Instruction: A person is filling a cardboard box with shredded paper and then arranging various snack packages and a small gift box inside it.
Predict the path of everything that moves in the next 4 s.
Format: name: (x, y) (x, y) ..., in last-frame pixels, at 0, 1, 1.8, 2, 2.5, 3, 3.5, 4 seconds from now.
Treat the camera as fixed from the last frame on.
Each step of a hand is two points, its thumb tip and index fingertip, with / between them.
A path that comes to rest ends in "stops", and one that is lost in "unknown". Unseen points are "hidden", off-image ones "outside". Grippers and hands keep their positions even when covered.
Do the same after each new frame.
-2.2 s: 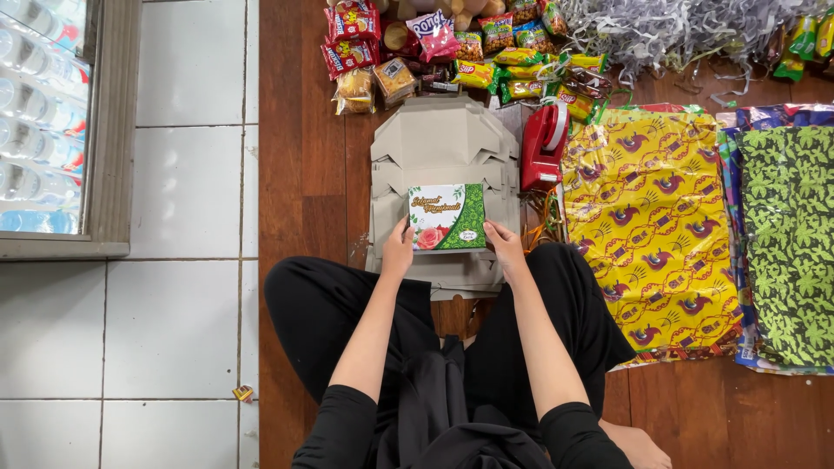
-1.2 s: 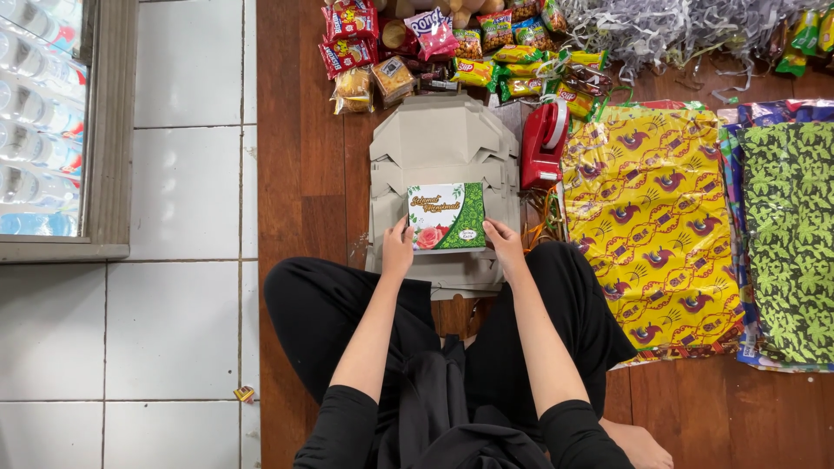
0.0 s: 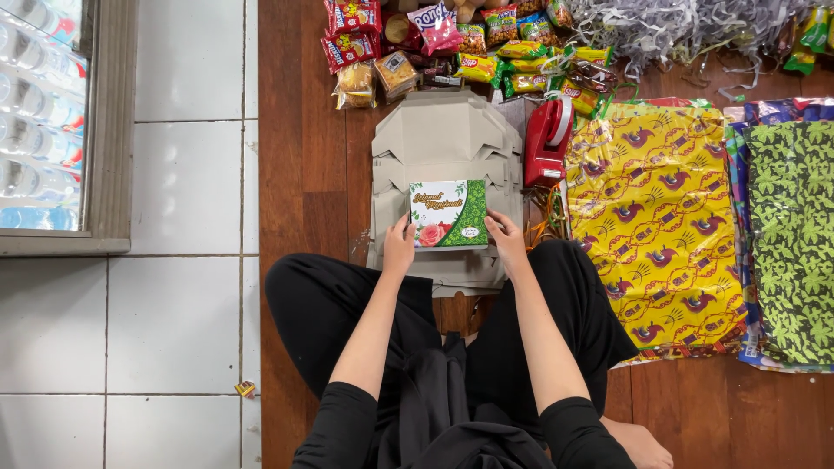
left hand: (414, 225)/(409, 215) (416, 251)/(416, 225) (425, 253)/(423, 230) (426, 254)/(423, 233) (423, 251)/(421, 222) (422, 247)/(422, 223) (417, 249)/(411, 218) (416, 245)/(419, 215)
right hand: (483, 218)/(488, 210) (489, 241)/(488, 216) (489, 239)/(484, 224) (490, 238)/(487, 222) (489, 238)/(489, 223) (489, 239)/(487, 224) (488, 234)/(487, 224) (490, 232)/(488, 223)

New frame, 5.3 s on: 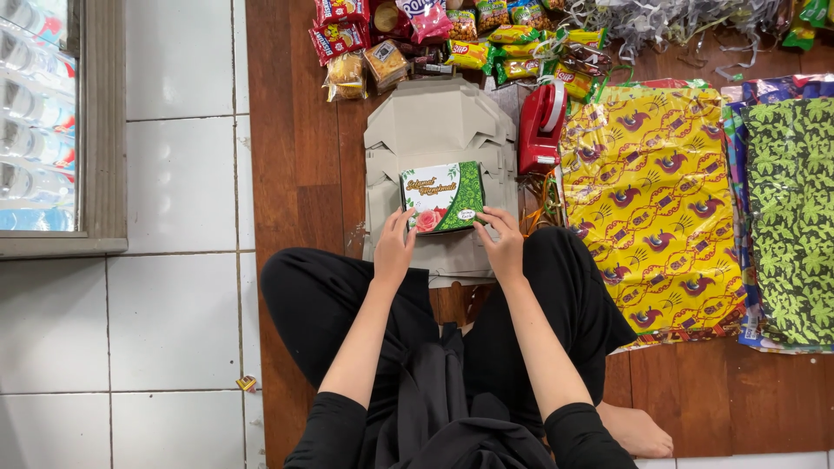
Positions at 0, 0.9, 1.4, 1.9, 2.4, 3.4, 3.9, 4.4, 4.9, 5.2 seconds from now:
left hand: (414, 229)/(413, 209) (417, 229)/(402, 214) (418, 231)/(404, 212) (418, 231)/(406, 212) (417, 231)/(407, 213) (417, 230)/(407, 213) (418, 230)/(408, 212) (416, 230)/(402, 210) (415, 231)/(403, 201) (424, 231)/(398, 200)
right hand: (476, 223)/(478, 213) (485, 215)/(485, 203) (482, 216)/(484, 202) (481, 215)/(484, 202) (479, 218)/(482, 198) (458, 241)/(439, 221) (459, 243)/(440, 222) (486, 220)/(491, 197) (481, 218)/(483, 195) (458, 227)/(475, 196)

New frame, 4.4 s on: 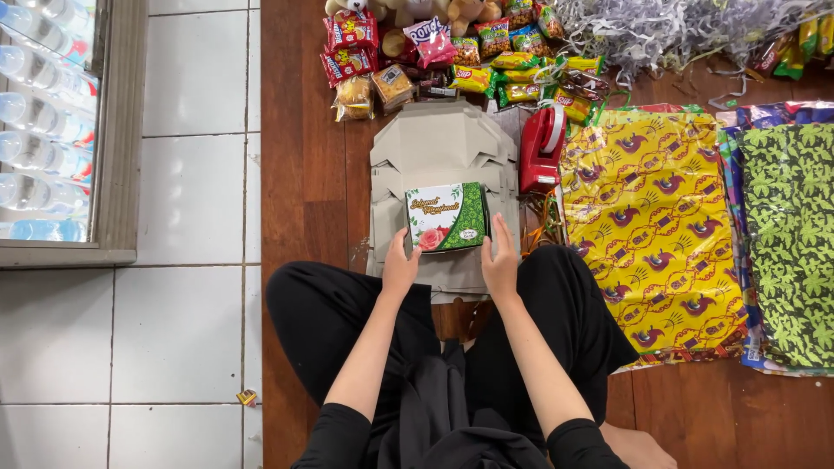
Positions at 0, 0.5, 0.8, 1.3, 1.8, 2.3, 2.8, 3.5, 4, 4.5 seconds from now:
small green and white floral gift box: (446, 218) (445, 217) (442, 217) (441, 220) (440, 219) (441, 219) (441, 219) (439, 216) (410, 190) (370, 137)
left hand: (419, 248)/(406, 228) (419, 248)/(407, 219) (427, 248)/(402, 218) (425, 256)/(425, 220) (423, 255)/(423, 226) (423, 256)/(424, 228) (423, 256)/(424, 227) (415, 237)/(400, 224) (387, 206)/(374, 197) (345, 155)/(333, 144)
right hand: (488, 238)/(493, 216) (483, 237)/(485, 214) (460, 245)/(478, 215) (467, 251)/(461, 226) (469, 248)/(459, 230) (471, 248)/(484, 217) (469, 249)/(479, 236) (474, 254)/(482, 217) (445, 231)/(452, 194) (405, 184)/(405, 141)

